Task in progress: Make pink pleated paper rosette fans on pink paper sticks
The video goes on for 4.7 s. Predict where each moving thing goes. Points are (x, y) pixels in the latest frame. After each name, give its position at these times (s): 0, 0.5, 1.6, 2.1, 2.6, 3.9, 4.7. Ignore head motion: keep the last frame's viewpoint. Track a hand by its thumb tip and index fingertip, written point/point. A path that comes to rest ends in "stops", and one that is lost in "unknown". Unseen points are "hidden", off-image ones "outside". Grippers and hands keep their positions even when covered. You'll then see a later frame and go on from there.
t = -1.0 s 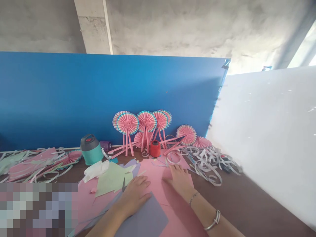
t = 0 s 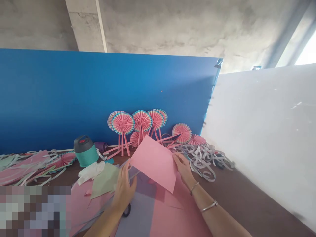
pink paper sheet: (155, 163) (151, 169) (134, 151) (138, 153) (138, 153) (147, 169) (148, 166)
pink paper sheet: hidden hidden (183, 182) (193, 175) (188, 157) (151, 170) (150, 167)
left hand: (134, 175)/(130, 161) (130, 168)/(132, 171) (121, 166)/(121, 169) (125, 167)/(124, 170) (126, 166)/(126, 167) (134, 171)/(134, 165) (134, 169)/(136, 169)
right hand: (173, 156)/(172, 157) (170, 158)/(167, 157) (182, 176)/(185, 172) (195, 161)/(194, 162) (190, 146)/(193, 150) (163, 164)/(164, 161) (162, 165)/(160, 162)

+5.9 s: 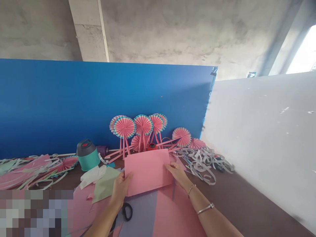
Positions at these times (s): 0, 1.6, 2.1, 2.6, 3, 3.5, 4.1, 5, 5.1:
pink paper sheet: (148, 172) (148, 188) (149, 176) (150, 170) (147, 163) (155, 167) stops
pink paper sheet: (149, 173) (151, 197) (157, 203) (157, 203) (157, 203) hidden hidden hidden hidden
thin white tape roll: (170, 159) (170, 159) (170, 159) (170, 159) (170, 159) (170, 159) (168, 162) (157, 164) (157, 165)
left hand: (134, 172)/(134, 174) (138, 180)/(143, 177) (147, 197)/(150, 186) (144, 195)/(151, 195) (145, 197)/(151, 199) (154, 208)/(154, 203) (152, 206)/(156, 199) (150, 177)/(154, 168) (150, 175)/(153, 172)
right hand: (164, 164)/(168, 171) (162, 200)/(154, 183) (167, 165)/(166, 165) (165, 173)/(163, 170) (166, 171)/(166, 174) (173, 177)/(172, 179) (170, 165)/(169, 166) (157, 174)/(158, 179) (157, 174)/(157, 179)

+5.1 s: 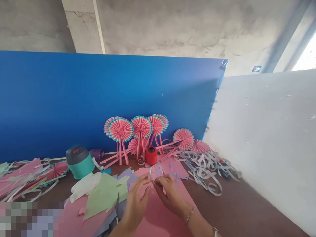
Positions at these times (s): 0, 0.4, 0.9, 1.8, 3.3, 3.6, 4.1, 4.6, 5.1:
thin white tape roll: (157, 173) (159, 171) (171, 174) stops
white double-sided tape strip: hidden (147, 178) (149, 183) (151, 177) (150, 181) (150, 181) (150, 181) (150, 182) (150, 186)
left hand: (148, 186)/(152, 182) (137, 179)/(139, 181) (129, 185)/(128, 186) (134, 196)/(136, 173) (130, 199)/(132, 174) (129, 196)/(130, 172) (132, 190)/(131, 172) (131, 186)/(131, 175) (130, 186)/(129, 176)
right hand: (157, 185)/(157, 190) (162, 179)/(159, 182) (173, 177)/(173, 184) (169, 186)/(172, 182) (170, 179)/(174, 184) (168, 178)/(173, 184) (170, 178)/(172, 180) (174, 178)/(174, 183) (174, 177)/(174, 185)

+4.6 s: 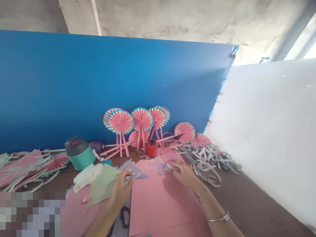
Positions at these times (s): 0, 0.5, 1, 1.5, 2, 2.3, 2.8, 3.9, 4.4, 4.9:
thin white tape roll: (173, 165) (173, 166) (173, 165) (174, 164) (173, 162) (183, 154) (177, 158) stops
white double-sided tape strip: (151, 173) (150, 177) (151, 176) (151, 173) (150, 170) (147, 162) (144, 168) (152, 172) (153, 178) (154, 180)
left hand: (132, 177)/(132, 167) (131, 178)/(129, 167) (131, 177)/(129, 168) (131, 176)/(132, 173) (129, 174)/(131, 175) (113, 169)/(114, 168) (125, 176)/(128, 176) (133, 175)/(132, 173) (131, 179)/(129, 168) (131, 182)/(131, 171)
right hand: (174, 170)/(174, 175) (174, 169)/(175, 177) (175, 167)/(175, 176) (176, 168)/(175, 176) (175, 164)/(177, 174) (184, 159)/(181, 165) (170, 176)/(163, 154) (172, 171)/(168, 163) (174, 175)/(172, 170) (178, 178)/(173, 172)

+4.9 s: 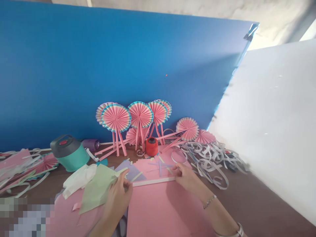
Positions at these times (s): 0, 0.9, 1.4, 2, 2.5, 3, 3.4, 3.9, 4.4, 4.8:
pink paper sheet: (157, 210) (157, 210) (157, 210) (157, 210) (157, 210) (157, 210) (157, 210) (157, 210) (157, 210) (163, 208)
left hand: (129, 184)/(129, 172) (129, 185)/(130, 173) (128, 186)/(130, 173) (128, 185)/(129, 173) (128, 186)/(130, 174) (129, 186)/(131, 174) (125, 184)/(130, 176) (129, 182)/(133, 177) (131, 182)/(131, 181) (130, 182)/(133, 180)
right hand: (180, 180)/(175, 172) (179, 180)/(174, 173) (179, 179)/(174, 173) (179, 180)/(174, 173) (179, 179)/(174, 173) (178, 178)/(174, 171) (183, 175)/(178, 170) (174, 169)/(175, 169) (162, 205)/(160, 178) (173, 182)/(170, 175)

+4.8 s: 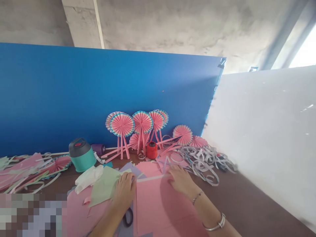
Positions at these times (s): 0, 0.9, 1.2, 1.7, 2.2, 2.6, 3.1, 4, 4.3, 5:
pink paper sheet: (163, 203) (163, 199) (169, 207) (170, 210) (173, 207) (173, 206) (174, 207) (175, 206) (175, 207) (161, 199)
white double-sided tape strip: (153, 178) (156, 173) (166, 179) (169, 180) (171, 177) (171, 176) (171, 177) (171, 176) (171, 177) (207, 159)
left hand: (133, 180)/(135, 180) (138, 178)/(137, 170) (145, 182)/(145, 175) (146, 185)/(148, 189) (146, 186)/(149, 188) (145, 188)/(148, 190) (146, 187)/(149, 191) (145, 188)/(149, 191) (145, 188)/(149, 191) (133, 182)/(132, 177)
right hand: (171, 181)/(168, 175) (176, 163)/(171, 160) (153, 182)/(150, 184) (153, 181)/(151, 184) (151, 183)/(149, 187) (152, 185)/(149, 189) (151, 184)/(150, 191) (152, 186)/(150, 190) (152, 187)/(151, 190) (216, 154)/(215, 157)

